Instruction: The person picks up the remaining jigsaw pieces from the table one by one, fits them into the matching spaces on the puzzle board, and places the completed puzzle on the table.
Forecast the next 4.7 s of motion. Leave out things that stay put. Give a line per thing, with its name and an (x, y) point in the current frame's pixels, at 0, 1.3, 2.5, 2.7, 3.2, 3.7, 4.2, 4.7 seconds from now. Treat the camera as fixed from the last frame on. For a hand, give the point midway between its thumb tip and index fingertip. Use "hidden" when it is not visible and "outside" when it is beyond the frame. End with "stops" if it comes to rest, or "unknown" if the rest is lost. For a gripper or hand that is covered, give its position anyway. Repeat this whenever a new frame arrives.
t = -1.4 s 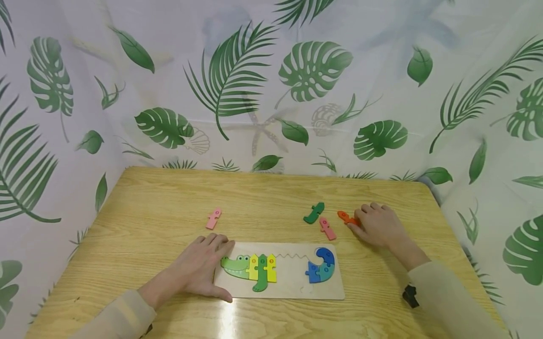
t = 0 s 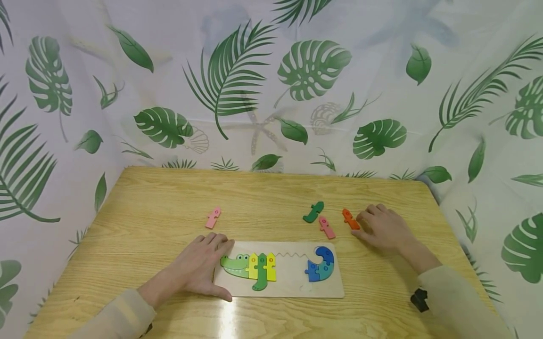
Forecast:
right hand: (357, 223) (356, 224) (354, 217) (353, 217) (352, 215) (354, 216) (352, 218) (346, 220)

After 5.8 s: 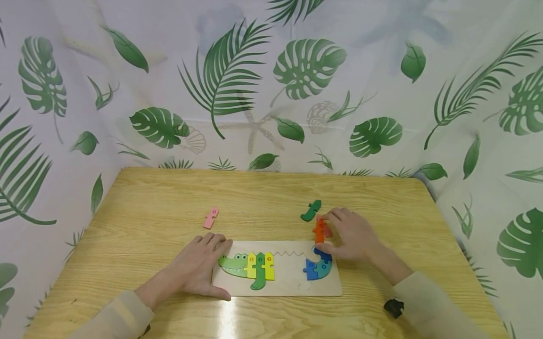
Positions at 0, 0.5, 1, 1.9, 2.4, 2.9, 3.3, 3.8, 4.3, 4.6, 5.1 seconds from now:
orange puzzle piece: (320, 232) (311, 239) (303, 245) (292, 257) (287, 263) (283, 264) (282, 263) (280, 264) stops
right hand: (323, 226) (314, 233) (308, 239) (297, 250) (293, 255) (289, 255) (287, 256) stops

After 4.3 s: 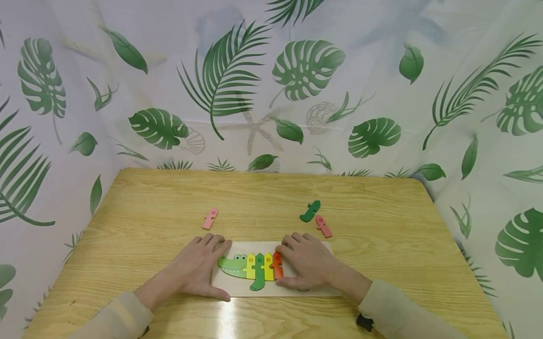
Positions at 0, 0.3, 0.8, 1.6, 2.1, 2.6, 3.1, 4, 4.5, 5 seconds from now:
right hand: (284, 257) (284, 258) (284, 259) (284, 258) (289, 255) (300, 254) (313, 251) (324, 253) (328, 254) (328, 254)

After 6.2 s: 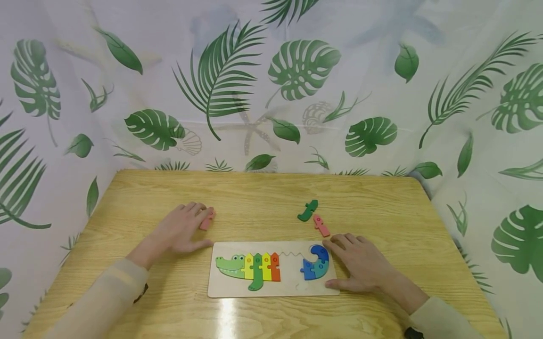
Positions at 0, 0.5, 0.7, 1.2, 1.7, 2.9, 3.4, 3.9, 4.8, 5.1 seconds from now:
light pink puzzle piece: (208, 219) (208, 219) (208, 219) (208, 219) (206, 218) (205, 219) (205, 220) (210, 223) (218, 227) (222, 229)

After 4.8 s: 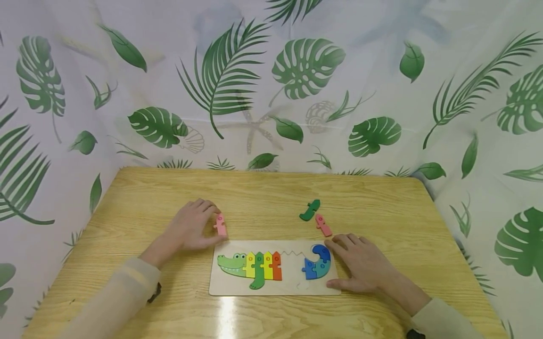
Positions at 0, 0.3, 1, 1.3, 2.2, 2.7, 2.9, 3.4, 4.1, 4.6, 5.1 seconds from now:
light pink puzzle piece: (221, 225) (224, 227) (239, 236) (246, 242) (265, 254) (271, 262) (273, 263) (277, 266) (281, 266) stops
left hand: (236, 220) (240, 222) (252, 230) (258, 235) (276, 246) (282, 254) (284, 255) (287, 257) (292, 257) stops

